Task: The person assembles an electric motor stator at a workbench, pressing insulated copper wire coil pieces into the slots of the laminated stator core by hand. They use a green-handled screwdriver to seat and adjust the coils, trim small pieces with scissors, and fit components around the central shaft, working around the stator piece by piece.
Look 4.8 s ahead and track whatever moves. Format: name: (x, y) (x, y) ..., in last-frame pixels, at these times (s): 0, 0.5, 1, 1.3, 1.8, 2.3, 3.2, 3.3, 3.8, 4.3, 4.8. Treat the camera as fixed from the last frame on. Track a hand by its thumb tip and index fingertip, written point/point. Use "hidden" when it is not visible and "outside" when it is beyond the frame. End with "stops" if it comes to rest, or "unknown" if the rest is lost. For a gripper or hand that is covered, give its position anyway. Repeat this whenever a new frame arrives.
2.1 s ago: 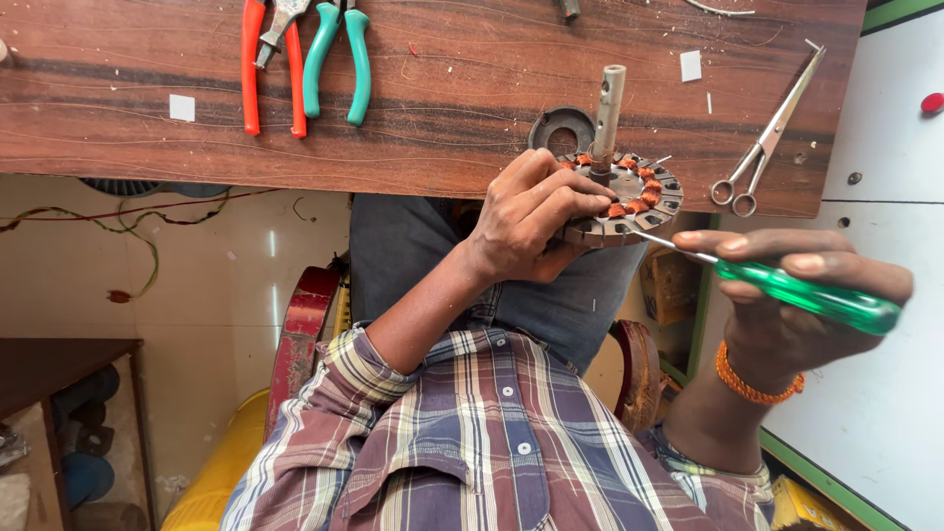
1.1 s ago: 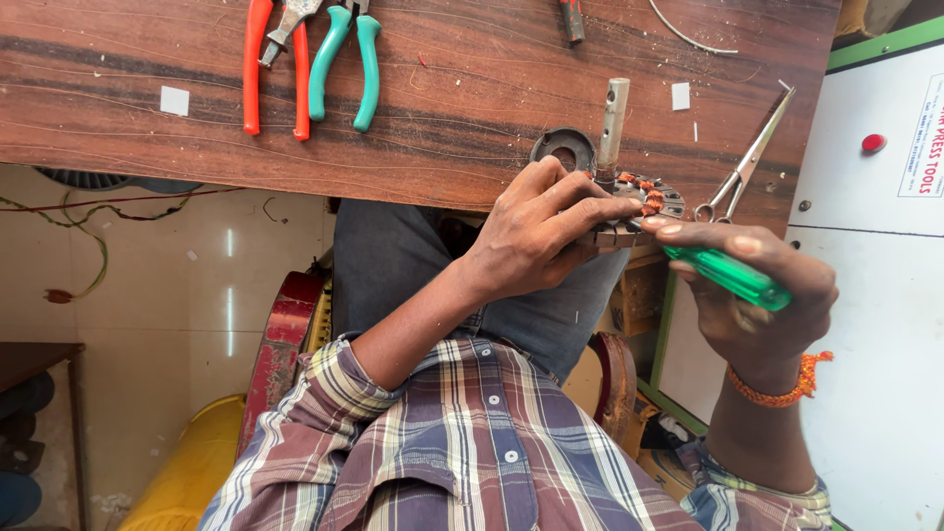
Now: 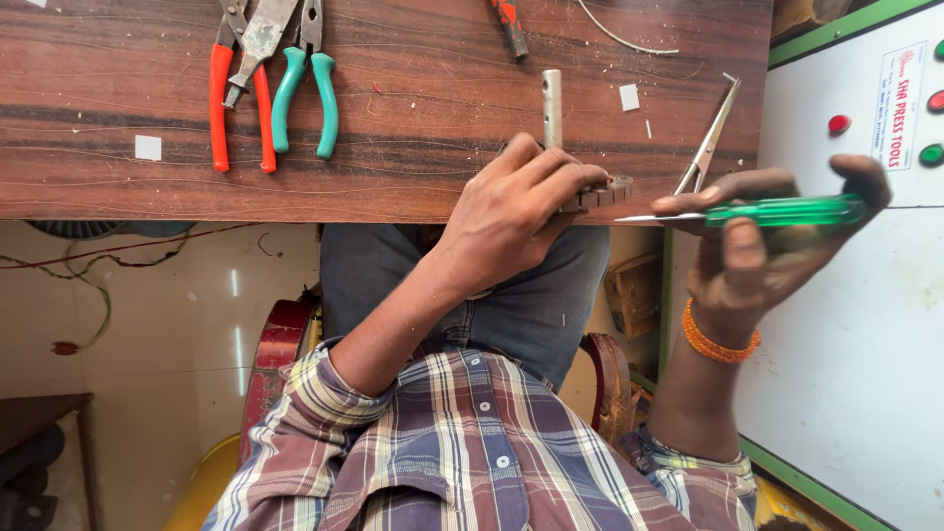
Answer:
motor stator with copper coils and shaft: (575, 192) (562, 181) (564, 170) (555, 160) (576, 173) (578, 169) (580, 164) (580, 163) (569, 157) stops
green-handled screwdriver: (745, 214) (687, 192) (668, 209) (714, 188) (769, 204) (739, 196) (760, 213) (751, 203) (703, 170) (704, 166) (689, 147)
left hand: (576, 214)/(602, 168) (566, 209)/(585, 159) (569, 191)/(577, 146) (553, 180)/(552, 133) (570, 195)/(591, 152) (579, 193)/(595, 146) (571, 187)/(589, 144) (573, 184)/(590, 141) (567, 176)/(570, 132) (575, 182)/(578, 141) (572, 183)/(578, 138)
right hand: (738, 217)/(828, 172) (662, 194)/(746, 153) (638, 205)/(707, 183) (710, 195)/(841, 156) (761, 210)/(826, 169) (730, 203)/(842, 165) (727, 212)/(868, 175) (731, 209)/(862, 164) (695, 178)/(804, 131) (697, 176)/(798, 126) (684, 160)/(758, 97)

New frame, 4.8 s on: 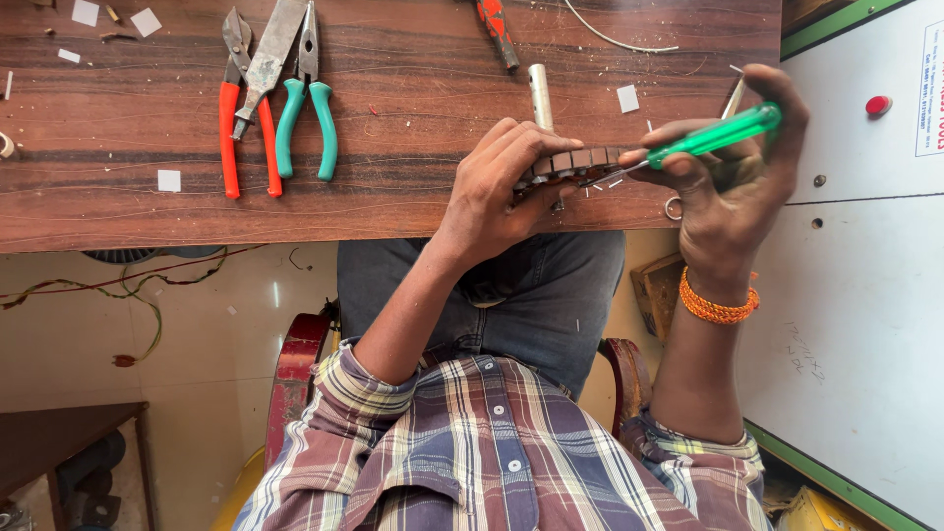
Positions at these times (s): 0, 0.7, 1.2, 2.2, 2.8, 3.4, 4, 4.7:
motor stator with copper coils and shaft: (569, 168) (570, 172) (572, 172) (563, 179) (561, 174) (560, 153) (567, 148) (575, 141)
green-handled screwdriver: (690, 146) (669, 171) (685, 185) (731, 171) (673, 173) (721, 120) (642, 120) (642, 120)
left hand: (572, 189)/(572, 144) (572, 193)/(579, 149) (573, 195)/(580, 151) (566, 201)/(563, 159) (560, 190)/(564, 150) (551, 160)/(555, 122) (556, 166)/(552, 127) (574, 172)/(589, 121)
right hand: (684, 160)/(762, 89) (643, 178)/(720, 126) (665, 190)/(783, 144) (732, 186)/(862, 144) (666, 167)/(741, 142) (697, 128)/(740, 93) (592, 174)/(607, 149) (604, 160)/(610, 148)

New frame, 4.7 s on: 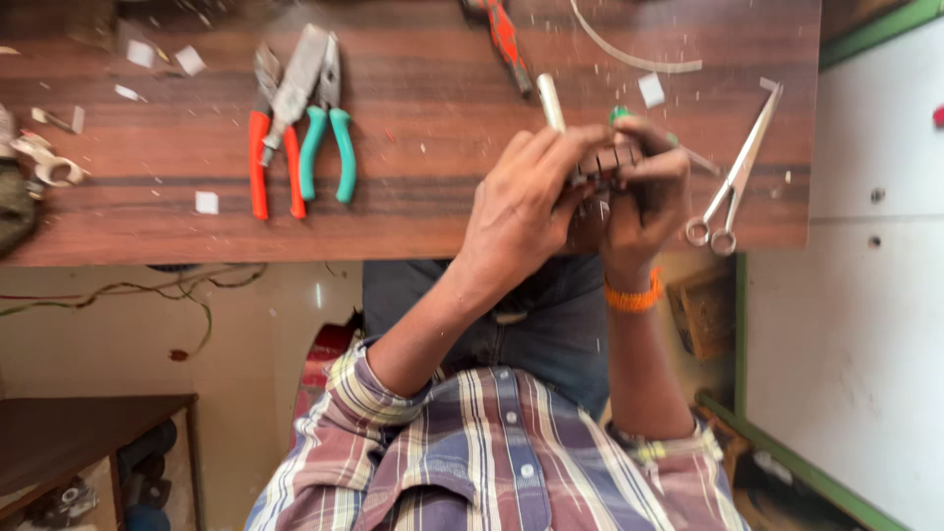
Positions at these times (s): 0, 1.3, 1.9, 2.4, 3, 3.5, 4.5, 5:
motor stator with copper coils and shaft: (593, 162) (588, 180) (585, 205) (592, 207) (576, 200) (588, 192) (576, 164) (524, 210)
steel scissors: (737, 174) (737, 174) (737, 174) (737, 174) (737, 174) (737, 174) (731, 183) (723, 214)
left hand: (589, 195)/(604, 145) (573, 202)/(592, 164) (582, 213)/(593, 180) (577, 216)/(591, 181) (571, 205)/(566, 171) (576, 209)/(570, 167) (616, 128)/(618, 35) (297, 190)/(240, 159)
right hand: (626, 180)/(631, 168) (609, 197)/(613, 203) (621, 221)/(634, 152) (602, 224)/(595, 175) (603, 206)/(596, 170) (608, 209)/(597, 156) (729, 200)/(733, 178) (723, 225)/(731, 221)

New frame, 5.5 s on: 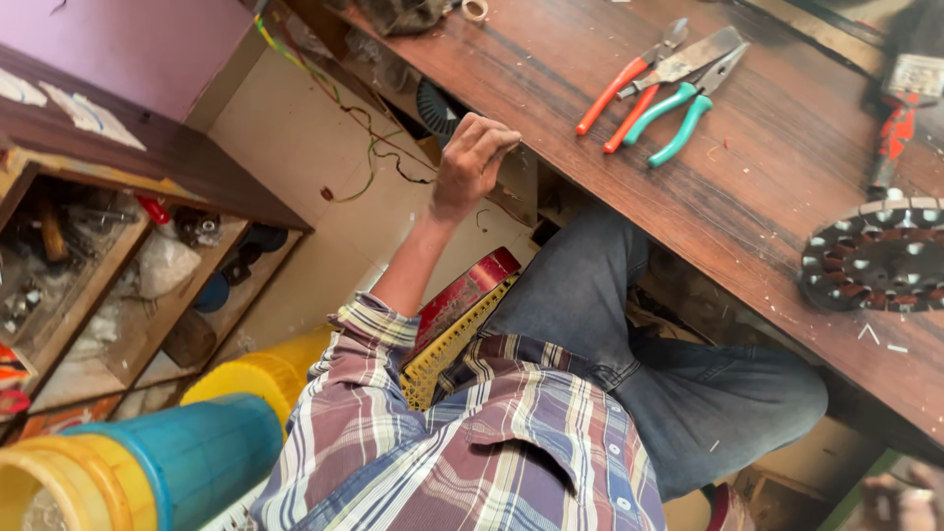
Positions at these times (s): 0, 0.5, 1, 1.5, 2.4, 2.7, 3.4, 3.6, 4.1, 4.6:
steel scissors: (792, 392) (653, 359) (633, 367) (632, 364) (645, 378) (686, 372) (665, 373) (667, 373) (670, 379) outside
small white insulation paper piece: (603, 195) (650, 292) (637, 307) (635, 304) (645, 310) (668, 288) (679, 320) (683, 321) (682, 320) (650, 330)
left hand: (521, 136)/(524, 121) (643, 278)/(650, 277) (640, 295)/(640, 299) (635, 292)/(636, 299) (646, 295)/(645, 301) (659, 289)/(655, 286) (680, 312)/(683, 305) (681, 312)/(683, 304) (683, 307)/(682, 304) (648, 327)/(648, 322)

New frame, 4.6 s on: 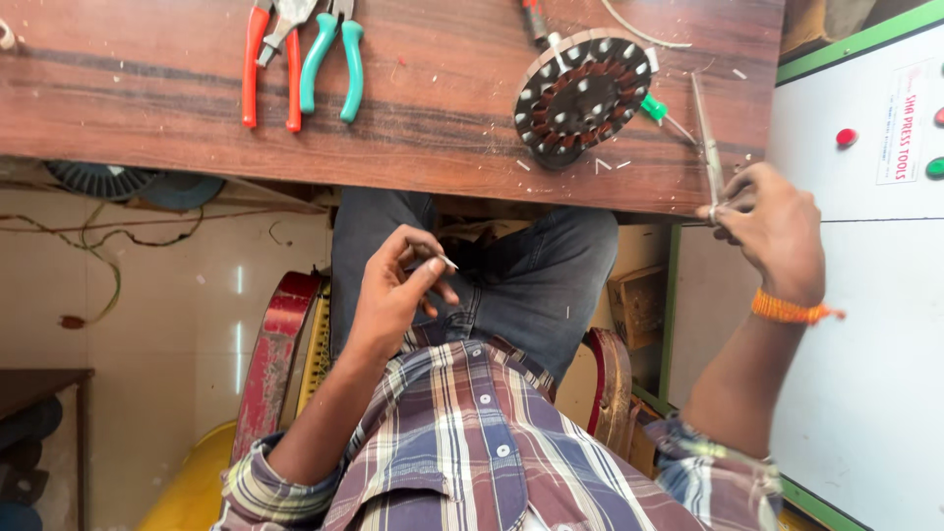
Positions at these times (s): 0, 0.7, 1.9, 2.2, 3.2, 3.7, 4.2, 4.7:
small white insulation paper piece: (448, 263) hidden hidden hidden (486, 285) (557, 231) (547, 241) (523, 266)
left hand: (444, 262)/(442, 256) (495, 245)/(490, 235) (284, 279)/(283, 275) (265, 316)/(263, 307) (468, 271)/(470, 246) (552, 242)/(553, 222) (541, 248)/(546, 237) (515, 265)/(519, 257)
right hand: (710, 210)/(733, 191) (650, 301)/(642, 297) (467, 252)/(459, 241) (434, 242)/(429, 230) (493, 277)/(489, 273) (570, 236)/(572, 217) (555, 245)/(565, 237) (526, 267)/(539, 259)

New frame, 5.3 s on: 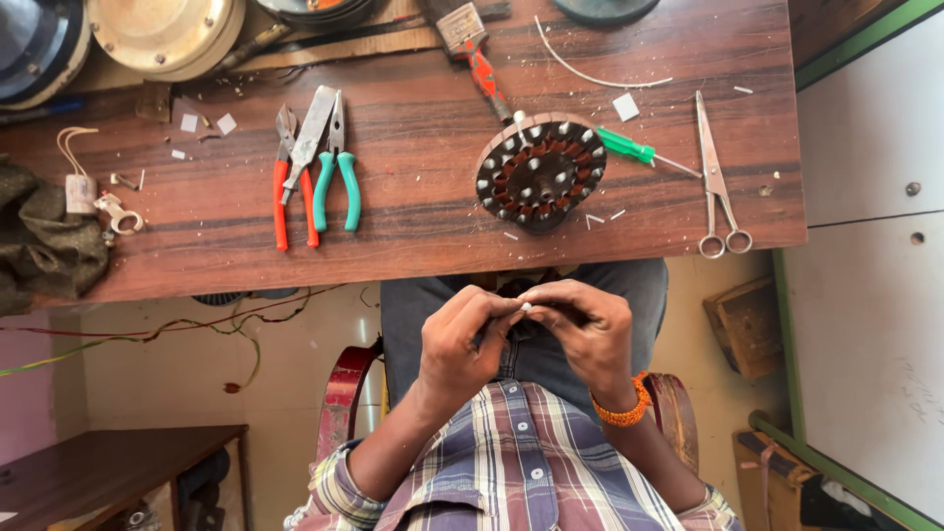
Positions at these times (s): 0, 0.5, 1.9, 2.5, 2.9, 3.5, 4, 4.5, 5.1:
small white insulation paper piece: (525, 307) (536, 292) (496, 299) (565, 262) (545, 274) (521, 288) (501, 300) (517, 299) (501, 312)
left hand: (514, 310)/(513, 305) (536, 293)/(535, 283) (486, 304)/(486, 295) (485, 292)/(506, 280) (485, 249)/(507, 249) (528, 302)/(528, 291) (491, 291)/(486, 283) (511, 312)/(512, 293) (503, 316)/(491, 314)
right hand: (531, 306)/(530, 294) (549, 294)/(549, 287) (503, 298)/(497, 289) (572, 263)/(566, 254) (556, 246)/(542, 247) (569, 275)/(550, 279) (514, 299)/(511, 291) (525, 287)/(526, 286) (508, 305)/(510, 307)

